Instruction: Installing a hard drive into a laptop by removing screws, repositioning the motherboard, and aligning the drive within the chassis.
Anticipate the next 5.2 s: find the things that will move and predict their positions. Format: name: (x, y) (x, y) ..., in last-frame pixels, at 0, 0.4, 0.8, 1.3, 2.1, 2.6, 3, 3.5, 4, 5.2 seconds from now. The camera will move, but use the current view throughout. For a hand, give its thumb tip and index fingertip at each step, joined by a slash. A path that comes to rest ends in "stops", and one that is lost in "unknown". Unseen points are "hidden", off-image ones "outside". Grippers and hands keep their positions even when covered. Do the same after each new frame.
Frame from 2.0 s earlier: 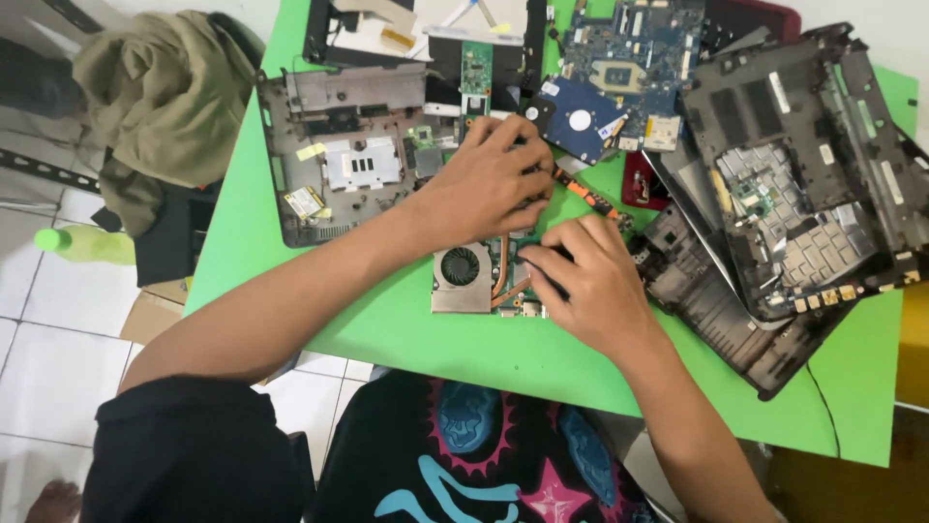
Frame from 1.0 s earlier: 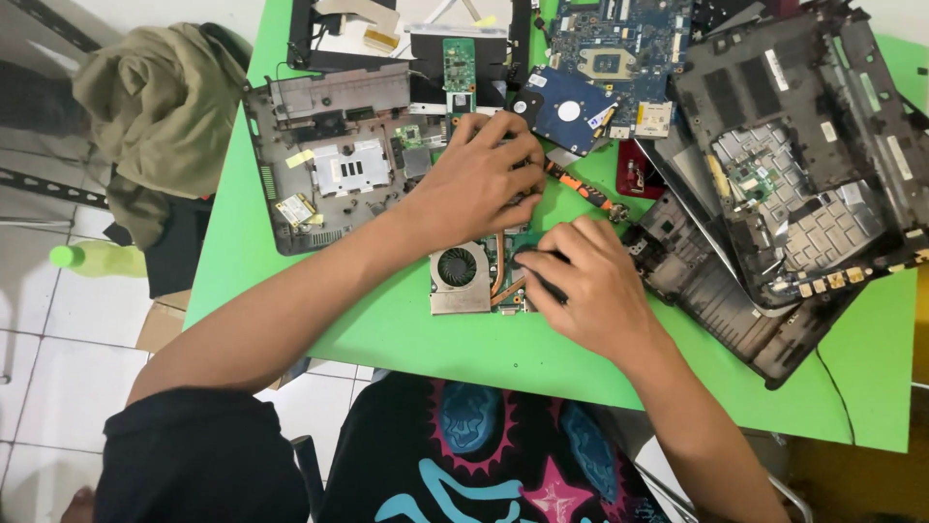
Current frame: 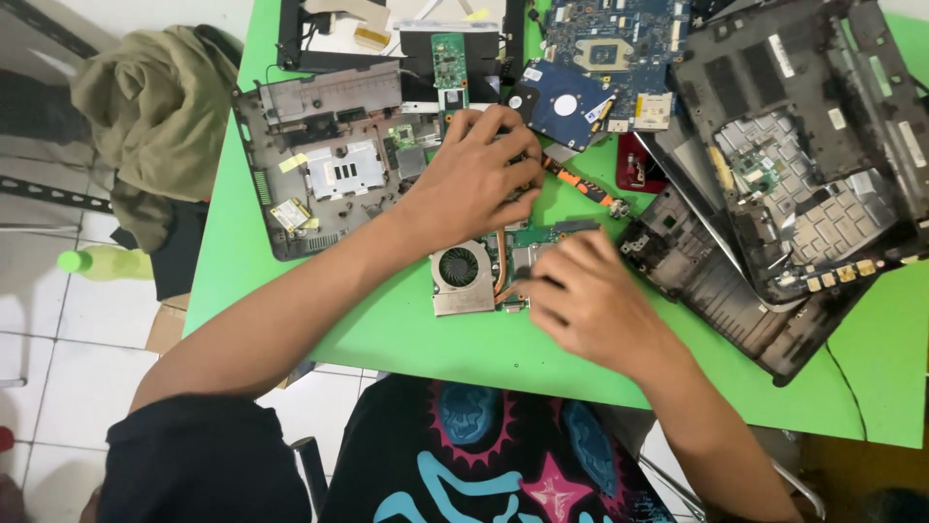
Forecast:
green laptop motherboard with fan: (491, 215) (492, 214) (493, 211) (493, 212) (496, 213) (495, 214) (499, 214) (500, 196) (502, 190) (499, 211)
small black-handled tool: (552, 298) (598, 275) (573, 288) (575, 269) (568, 264) (569, 260) (572, 274) (576, 297) (585, 279) (613, 239)
left hand: (544, 184)/(525, 185) (544, 185)/(532, 185) (543, 226)/(556, 221) (551, 218)/(543, 213) (552, 217)/(545, 211) (548, 218)/(544, 210) (550, 221)/(542, 212) (556, 202)/(550, 200) (558, 196)/(553, 199) (547, 218)/(568, 181)
right hand: (523, 293)/(528, 296) (575, 261)/(576, 262) (551, 277)/(551, 270) (558, 253)/(558, 243) (553, 244)/(552, 238) (551, 244)/(555, 240) (548, 264)/(556, 258) (555, 290)/(555, 276) (562, 272)/(567, 262) (601, 217)/(605, 208)

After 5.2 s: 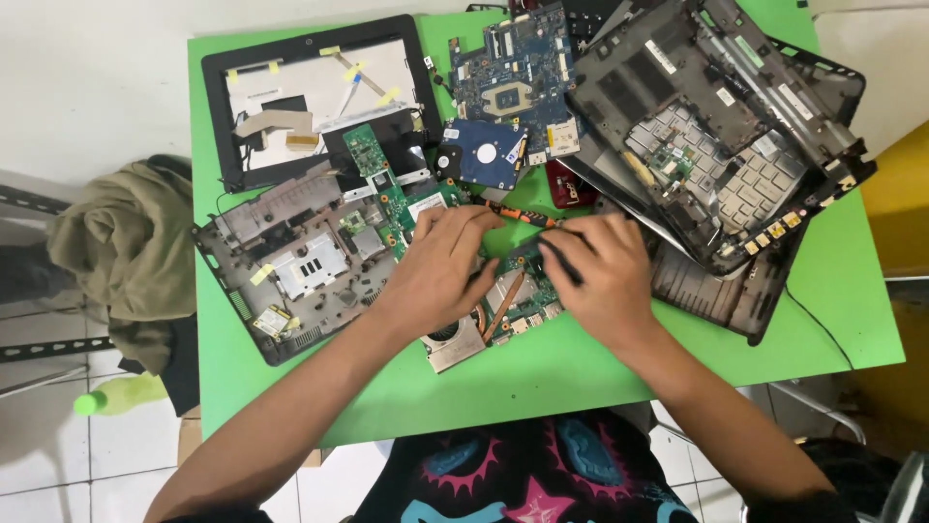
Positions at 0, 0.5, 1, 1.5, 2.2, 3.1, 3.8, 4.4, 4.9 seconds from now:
small black-handled tool: (560, 261) (527, 274) (596, 240) (605, 249) (588, 272) (588, 324) (567, 327) (548, 341) (537, 348)
left hand: (497, 260)/(504, 224) (495, 256)/(503, 221) (505, 258)/(504, 251) (522, 257)/(518, 252) (519, 262)/(510, 257) (510, 251)/(504, 249) stops
right hand: (544, 245)/(544, 236) (511, 264)/(508, 255) (572, 228)/(571, 215) (585, 229)/(581, 224) (567, 261)/(560, 259) (569, 308)/(574, 313) (546, 313)/(552, 311) (528, 331)/(527, 325) (520, 341)/(516, 333)

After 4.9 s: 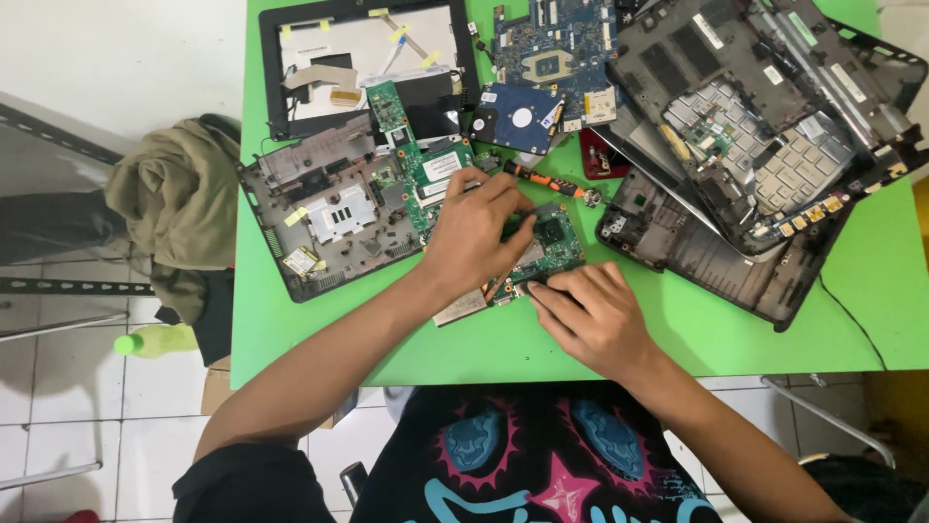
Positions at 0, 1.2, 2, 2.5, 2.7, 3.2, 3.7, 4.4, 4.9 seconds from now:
small black-handled tool: (552, 307) (522, 313) (521, 309) (520, 306) (521, 308) (517, 309) (525, 307) (517, 304) (505, 282)
left hand: (532, 218)/(526, 213) (535, 218)/(527, 212) (534, 216)/(527, 210) (534, 215)/(526, 211) (534, 213)/(526, 210) (535, 214)/(527, 210) (529, 209)/(529, 207) (526, 214)/(534, 205) (471, 190)/(475, 163)
right hand: (535, 299)/(531, 290) (504, 314)/(500, 310) (507, 301)/(509, 291) (502, 305)/(504, 291) (503, 304)/(509, 295) (503, 311)/(499, 303) (508, 299)/(511, 287) (502, 290)/(504, 282) (489, 281)/(489, 276)

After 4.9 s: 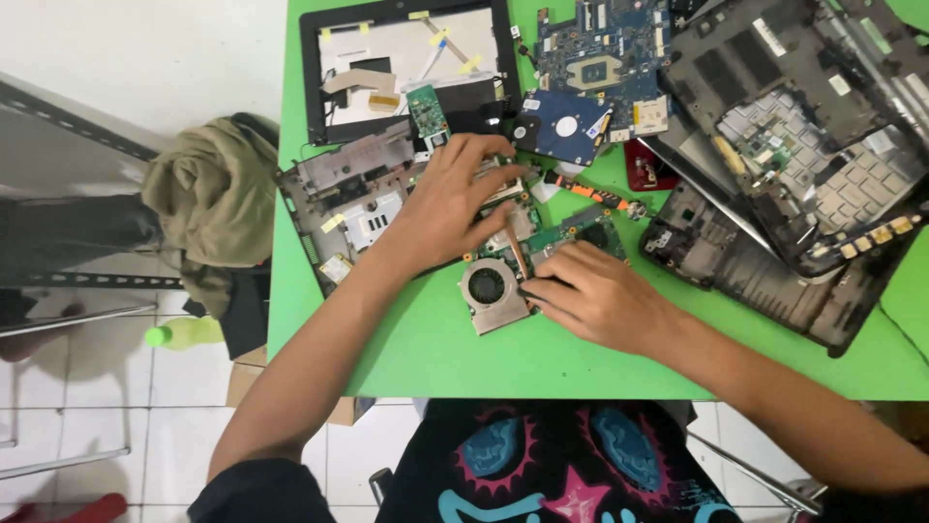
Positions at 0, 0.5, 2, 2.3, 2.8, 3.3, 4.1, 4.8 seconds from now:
small black-handled tool: (549, 296) (538, 273) (524, 248) (522, 219) (510, 214) (505, 214) (495, 236) (499, 235)
left hand: (517, 202)/(522, 174) (504, 188)/(511, 165) (500, 187)/(507, 183) (493, 181)/(500, 167) (489, 181)/(479, 180) (493, 182)/(483, 184) stops
right hand: (532, 295)/(532, 289) (532, 278)/(521, 278) (505, 248)/(505, 241) (504, 213)/(507, 205) (501, 221)/(488, 221) (494, 223)/(487, 222) (481, 238)/(473, 227) (485, 241)/(480, 236)

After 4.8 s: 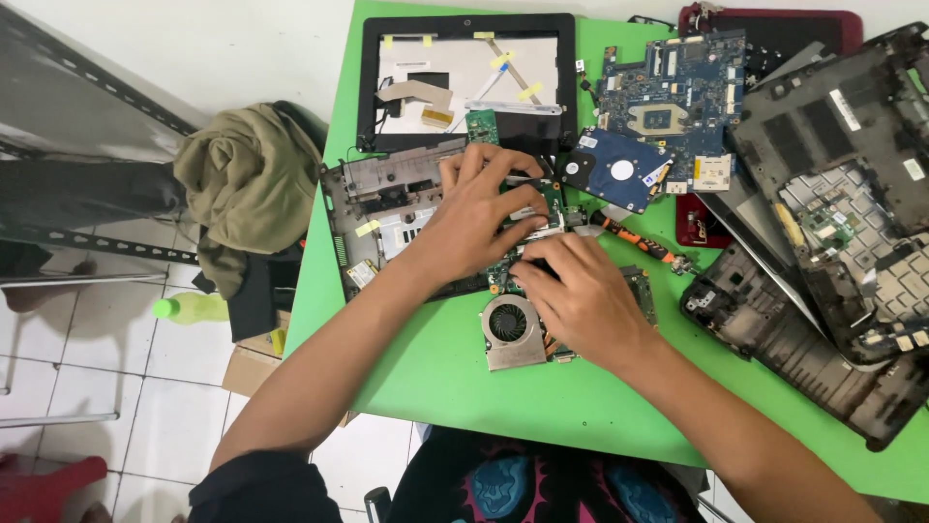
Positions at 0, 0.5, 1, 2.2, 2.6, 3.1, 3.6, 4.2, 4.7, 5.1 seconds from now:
small black-handled tool: (539, 272) (602, 242) (589, 264) (592, 274) (606, 264) (598, 283) (597, 293) (579, 310) (567, 314) (549, 302)
left hand: (543, 216)/(535, 212) (543, 217)/(537, 216) (548, 216)/(543, 216) (563, 236)/(562, 240) (561, 232)/(562, 235) (563, 230)/(564, 232) (562, 229)/(561, 232) (562, 231)/(561, 234) (561, 229)/(554, 235) (559, 228)/(553, 235)
right hand: (523, 276)/(518, 270) (580, 242)/(583, 234) (574, 252)/(572, 247) (581, 265)/(578, 261) (591, 255)/(585, 248) (584, 273)/(580, 269) (583, 287)/(581, 286) (566, 306)/(563, 300) (550, 308)/(552, 301) (538, 297)/(538, 293)

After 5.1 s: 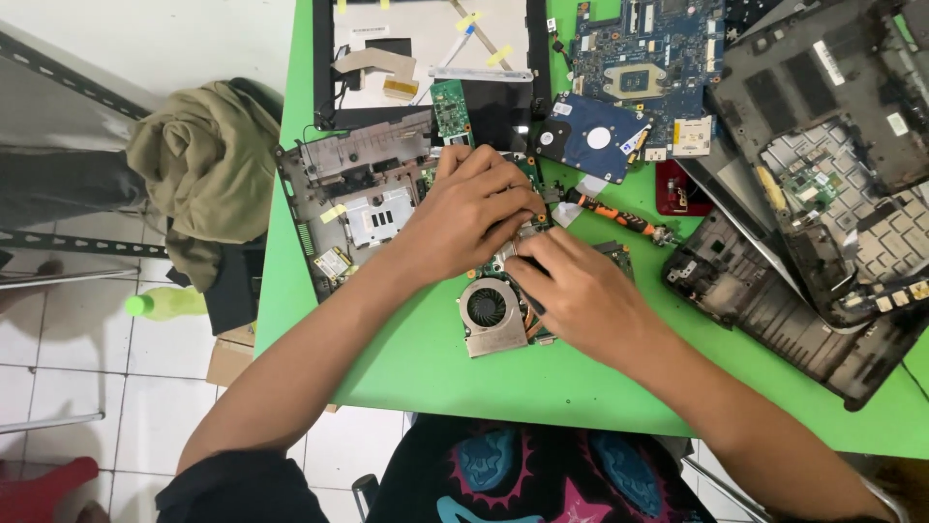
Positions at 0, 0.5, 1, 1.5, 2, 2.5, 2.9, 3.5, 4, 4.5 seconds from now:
small black-handled tool: (530, 282) (540, 288) (514, 284) (506, 290) (498, 276) (491, 261) (532, 207) (546, 210) (529, 222) (519, 229)
left hand: (536, 205)/(529, 213) (537, 210)/(531, 215) (533, 213)/(533, 208) (527, 213)/(529, 210) (521, 203)/(530, 200) (496, 163)/(525, 155) (521, 264)/(527, 266) (545, 293)/(524, 292) (488, 190)/(493, 167) (485, 176)/(484, 165)
right hand: (518, 278)/(518, 273) (525, 283)/(524, 276) (493, 277)/(493, 269) (494, 285)/(500, 278) (496, 265)/(485, 261) (489, 254)/(486, 246) (506, 225)/(500, 199) (541, 203)/(535, 196) (517, 226)/(520, 215) (512, 234)/(513, 225)

